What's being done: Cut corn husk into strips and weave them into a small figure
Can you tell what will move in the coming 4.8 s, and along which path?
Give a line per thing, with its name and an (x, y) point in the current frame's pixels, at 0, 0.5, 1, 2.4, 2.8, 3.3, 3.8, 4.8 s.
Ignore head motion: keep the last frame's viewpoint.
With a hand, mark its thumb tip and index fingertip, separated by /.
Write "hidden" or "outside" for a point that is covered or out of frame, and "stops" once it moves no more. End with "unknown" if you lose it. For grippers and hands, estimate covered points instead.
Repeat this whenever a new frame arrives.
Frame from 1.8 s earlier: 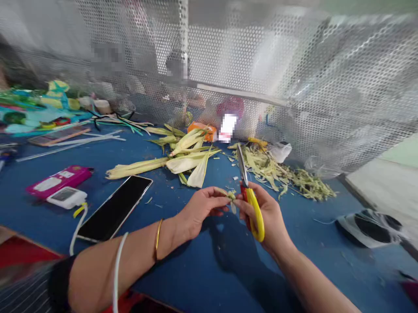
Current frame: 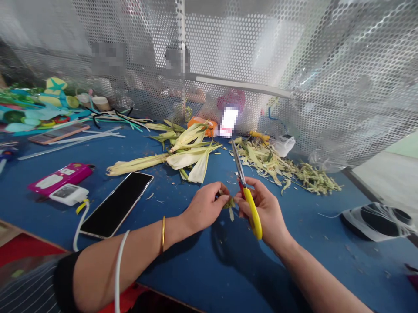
scissors with yellow and red handles: (244, 186) (241, 187) (239, 190) (249, 184) (255, 184) (220, 212) (259, 200) (247, 207)
small woven corn husk figure: (231, 203) (229, 204) (229, 204) (232, 202) (236, 196) (228, 186) (215, 170) (216, 171)
left hand: (231, 197)/(229, 201) (231, 196)/(227, 199) (232, 195)/(227, 200) (237, 196)/(234, 197) (226, 177)/(223, 193) (233, 192)/(229, 196) (219, 171)/(214, 170) (223, 173)/(215, 173)
right hand: (232, 199)/(238, 183) (230, 201)/(237, 184) (230, 202)/(235, 185) (236, 196)/(242, 182) (243, 191)/(250, 178) (234, 214)/(223, 200) (248, 210)/(247, 194) (236, 214)/(236, 210)

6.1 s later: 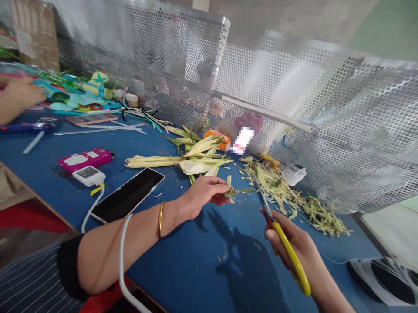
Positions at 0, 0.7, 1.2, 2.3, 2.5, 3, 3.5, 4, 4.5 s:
scissors with yellow and red handles: (272, 222) (258, 231) (259, 231) (264, 217) (258, 221) (255, 225) (252, 218) stops
small woven corn husk figure: (233, 191) (231, 199) (232, 199) (233, 191) (234, 193) (239, 211) (237, 211) (240, 217) (240, 212)
left hand: (233, 188)/(231, 191) (232, 192)/(233, 196) (233, 192)/(233, 197) (231, 189)/(229, 188) (231, 189)/(229, 189) (239, 206)/(235, 202) (252, 221)/(241, 223) (249, 203)/(239, 222) (255, 227)/(245, 221)
right hand: (262, 229)/(259, 213) (251, 238)/(242, 223) (251, 238)/(244, 224) (257, 223)/(259, 213) (256, 227)/(262, 215) (255, 221)/(251, 220) (242, 227)/(239, 240) stops

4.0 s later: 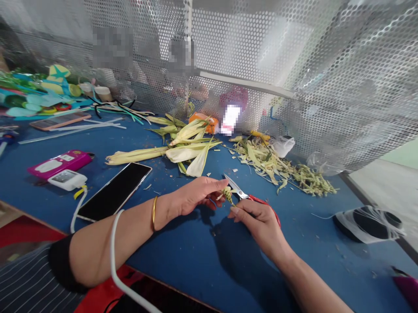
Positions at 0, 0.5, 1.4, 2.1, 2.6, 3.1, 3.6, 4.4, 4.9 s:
small woven corn husk figure: (228, 195) (227, 190) (220, 186) (222, 189) (225, 187) (228, 186) (225, 187) (226, 188) (229, 185)
left hand: (233, 180)/(227, 200) (240, 201)/(233, 198) (239, 197)/(230, 199) (238, 203)/(232, 206) (236, 201)/(230, 204) (236, 197)/(230, 204) (239, 202)/(229, 207) (238, 203)/(230, 206) (236, 201)/(230, 204)
right hand: (231, 206)/(230, 219) (232, 205)/(229, 218) (232, 202)/(229, 206) (239, 197)/(239, 207) (232, 203)/(232, 211) (235, 199)/(235, 210) (234, 200)/(233, 210) (235, 200)/(235, 210) (240, 196)/(239, 207)

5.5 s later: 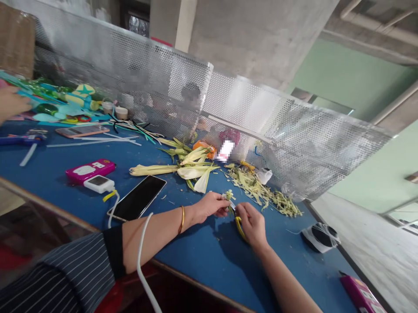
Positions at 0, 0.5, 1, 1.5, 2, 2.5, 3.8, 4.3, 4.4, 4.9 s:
small woven corn husk figure: (229, 197) (231, 199) (230, 208) (232, 208) (232, 209) (233, 207) (228, 192) (226, 195) (226, 198) hidden
left hand: (238, 203)/(229, 207) (236, 206)/(228, 209) (235, 214)/(228, 214) (239, 212)/(231, 215) (236, 216)/(228, 216) (238, 211)/(231, 214) (234, 197)/(229, 201) (232, 196)/(227, 198) (230, 193)/(226, 196) (226, 205)/(225, 206)
right hand: (238, 204)/(237, 212) (241, 192)/(232, 202) (229, 201)/(230, 208) (233, 199)/(234, 206) (233, 200)/(232, 208) (234, 198)/(235, 207) (227, 202)/(226, 212) (225, 207)/(226, 215) (227, 204)/(228, 212) (259, 193)/(257, 197)

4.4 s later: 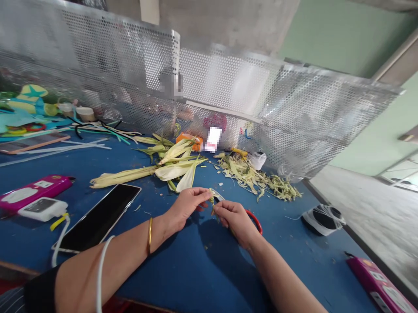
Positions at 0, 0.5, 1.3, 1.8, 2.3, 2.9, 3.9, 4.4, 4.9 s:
scissors with yellow and red handles: (223, 201) (223, 201) (223, 201) (223, 201) (223, 201) (223, 201) (234, 210) (231, 198) (226, 207)
broad pale corn husk leaf: (187, 178) (187, 178) (188, 178) (197, 179) (213, 184) (212, 186) (201, 188) (198, 182) (198, 182)
left hand: (215, 193)/(212, 195) (214, 206)/(214, 206) (184, 186)/(183, 185) (189, 185)/(186, 189) (214, 197)/(209, 199) (218, 198)/(212, 209) (207, 186)/(199, 194) (204, 182)/(197, 186) (205, 183)/(194, 189)
right hand: (213, 206)/(215, 216) (252, 184)/(250, 189) (226, 206)/(221, 203) (229, 196)/(227, 194) (214, 202)/(216, 205) (226, 195)/(228, 201) (248, 222)/(239, 210) (223, 207)/(227, 192) (219, 214)/(220, 199)

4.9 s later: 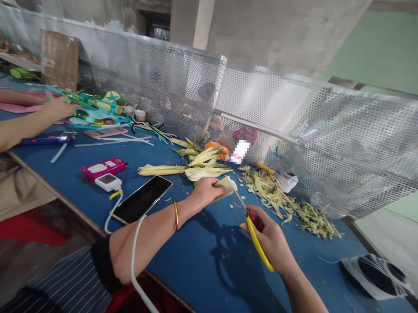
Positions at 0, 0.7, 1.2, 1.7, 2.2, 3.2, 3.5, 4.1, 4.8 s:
broad pale corn husk leaf: (223, 188) (223, 187) (220, 194) (222, 193) (220, 195) (223, 197) (232, 219) (261, 193) (274, 190)
left hand: (230, 190)/(219, 193) (231, 190)/(223, 194) (229, 186)/(223, 195) (227, 190)/(227, 198) (226, 188)/(226, 197) (227, 191)/(224, 193) (236, 212)/(233, 214) (230, 200)/(216, 188) (252, 173)/(249, 177)
right hand: (240, 224)/(242, 210) (239, 222)/(242, 213) (238, 226)/(239, 211) (237, 224)/(236, 213) (236, 223)/(237, 219) (254, 223)/(255, 221) (242, 215)/(238, 216) (272, 204)/(274, 212) (286, 202)/(282, 210)

